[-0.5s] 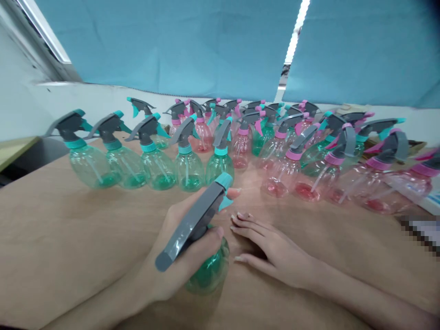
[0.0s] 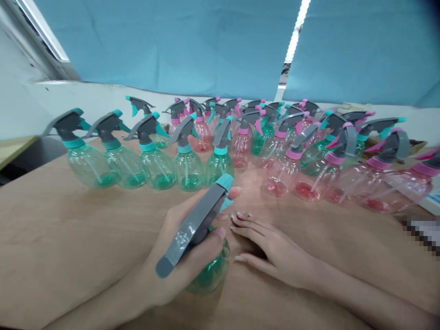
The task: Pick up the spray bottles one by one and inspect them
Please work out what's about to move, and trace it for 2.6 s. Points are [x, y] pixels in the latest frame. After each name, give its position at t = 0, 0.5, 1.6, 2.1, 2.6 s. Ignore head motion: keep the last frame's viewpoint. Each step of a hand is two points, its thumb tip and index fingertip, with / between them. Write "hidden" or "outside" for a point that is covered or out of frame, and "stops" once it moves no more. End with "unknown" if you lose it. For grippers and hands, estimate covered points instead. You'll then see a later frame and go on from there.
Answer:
left hand: [225, 232]/[237, 187] [227, 227]/[236, 183] [218, 228]/[233, 200] [217, 228]/[227, 217] unknown

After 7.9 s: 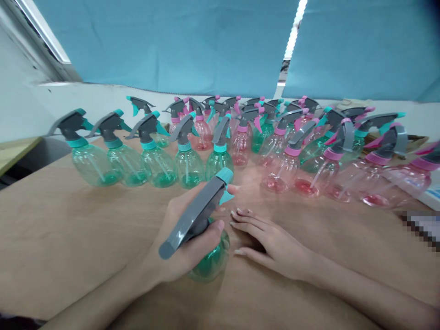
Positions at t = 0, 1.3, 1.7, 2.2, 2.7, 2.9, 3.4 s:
green spray bottle: hidden [238, 237] [254, 190] [253, 163] stops
right hand: [238, 255]/[229, 225] [227, 278]/[231, 214] [249, 214]/[255, 175] [248, 179]/[258, 162] [261, 175]/[266, 153] [300, 172]/[301, 163] [283, 159]/[292, 152]

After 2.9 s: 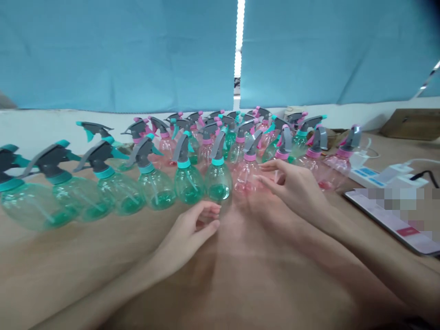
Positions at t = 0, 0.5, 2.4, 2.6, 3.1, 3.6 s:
pink spray bottle: [248, 166] [247, 168] [163, 246] stops
left hand: [218, 221]/[220, 214] [247, 208]/[248, 204] [177, 225]/[184, 205] [175, 227]/[179, 219] [177, 224]/[186, 197] [176, 222]/[187, 196]
right hand: [258, 178]/[258, 170] [245, 168]/[253, 159] [213, 261]/[204, 231] [214, 259]/[205, 230] [219, 238]/[213, 217] [219, 236]/[213, 218]

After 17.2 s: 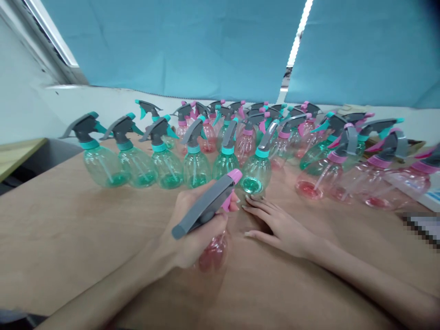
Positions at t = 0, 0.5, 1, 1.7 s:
pink spray bottle: [211, 231] [226, 227] [294, 228] [292, 165]
left hand: [225, 215]/[238, 209] [248, 206]/[248, 177] [338, 226]/[310, 170] [268, 226]/[276, 219]
right hand: [248, 237]/[241, 207] [251, 275]/[239, 218] [279, 256]/[279, 212] [284, 178]/[291, 158]

